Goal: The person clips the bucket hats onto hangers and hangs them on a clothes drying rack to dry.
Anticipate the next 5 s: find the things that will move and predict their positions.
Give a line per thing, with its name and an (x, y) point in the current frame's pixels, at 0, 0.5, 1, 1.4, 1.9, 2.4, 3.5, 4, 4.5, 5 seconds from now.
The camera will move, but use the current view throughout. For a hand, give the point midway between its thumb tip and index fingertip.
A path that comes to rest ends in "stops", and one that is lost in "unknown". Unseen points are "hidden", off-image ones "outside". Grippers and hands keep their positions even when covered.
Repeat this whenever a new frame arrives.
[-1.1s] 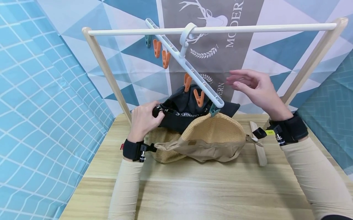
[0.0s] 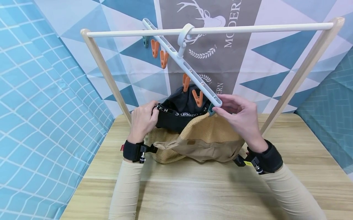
pale blue clip hanger: (180, 60) (179, 62) (173, 64) (172, 64) (170, 65) (169, 66) (183, 67) (199, 67) (204, 67) (204, 68)
black hat with white lettering: (183, 112) (182, 112) (186, 112) (188, 112) (193, 110) (195, 113) (205, 115) (210, 118) stops
left hand: (153, 106) (154, 106) (162, 111) (165, 113) (173, 117) (178, 121) (186, 123) (190, 125) stops
right hand: (214, 103) (219, 99) (225, 82) (226, 76) (227, 66) (226, 62) (242, 60) (261, 59) (267, 60) (261, 67)

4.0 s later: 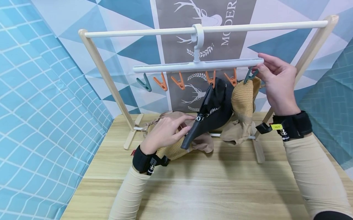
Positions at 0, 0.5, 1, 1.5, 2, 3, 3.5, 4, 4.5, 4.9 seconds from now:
left hand: (189, 123) (189, 123) (188, 123) (189, 125) (163, 111) (160, 119) (159, 122) stops
right hand: (257, 56) (263, 57) (257, 65) (247, 73) (245, 76) (244, 76) (244, 77) (255, 73) (249, 88) (218, 112)

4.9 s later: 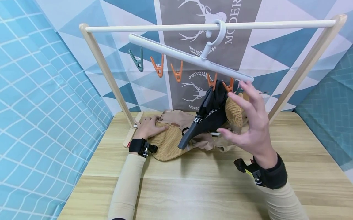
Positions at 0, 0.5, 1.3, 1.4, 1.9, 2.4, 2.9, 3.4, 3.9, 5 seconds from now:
black hat with white lettering: (210, 113) (210, 113) (212, 110) (212, 110) (216, 109) (221, 108) (223, 111) stops
left hand: (159, 122) (160, 123) (160, 124) (160, 124) (156, 121) (151, 119) (150, 119) (150, 117) (151, 110) (142, 107)
right hand: (223, 111) (183, 136) (183, 142) (184, 142) (194, 144) (207, 147) (213, 149) (212, 149) (212, 149) (209, 144)

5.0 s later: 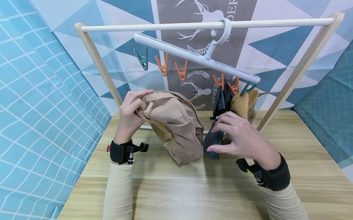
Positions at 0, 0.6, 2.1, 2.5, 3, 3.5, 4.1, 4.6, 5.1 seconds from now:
pinkish-beige bucket hat with straw brim: (174, 125) (180, 134) (196, 140) (196, 136) (196, 134) (198, 134) (200, 143) (203, 143) (205, 138)
left hand: (140, 106) (143, 110) (171, 119) (157, 118) (159, 109) (157, 115) (171, 125) (175, 125) (162, 109)
right hand: (208, 142) (206, 131) (205, 131) (214, 128) (214, 128) (216, 124) (207, 130) (213, 133) (227, 124)

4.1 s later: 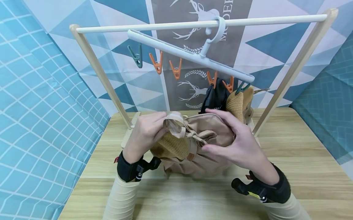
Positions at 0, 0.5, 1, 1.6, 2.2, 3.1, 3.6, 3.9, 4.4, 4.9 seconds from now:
pinkish-beige bucket hat with straw brim: (191, 145) (194, 145) (197, 140) (195, 138) (189, 138) (192, 138) (190, 135) (187, 133) (183, 135) (185, 135)
left hand: (167, 126) (171, 126) (157, 111) (156, 111) (159, 113) (156, 106) (157, 110) (155, 110) (159, 113) (161, 114)
right hand: (203, 130) (209, 133) (223, 124) (221, 124) (210, 134) (219, 128) (220, 126) (212, 130) (203, 130) (205, 132)

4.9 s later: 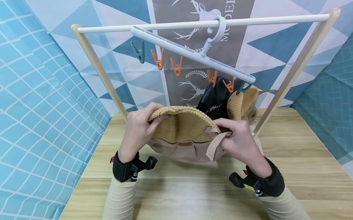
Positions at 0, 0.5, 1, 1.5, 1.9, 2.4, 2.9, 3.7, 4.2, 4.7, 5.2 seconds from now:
pinkish-beige bucket hat with straw brim: (186, 135) (184, 135) (184, 134) (179, 134) (174, 130) (160, 130) (153, 120) (152, 106) (158, 112) (155, 110) (156, 109)
left hand: (163, 114) (156, 126) (153, 122) (139, 114) (138, 107) (121, 102) (110, 95) (115, 94) (126, 99) (123, 99) (124, 99)
right hand: (206, 132) (208, 129) (210, 128) (209, 124) (203, 131) (211, 131) (211, 132) (208, 131) (209, 127) (223, 116) (250, 90)

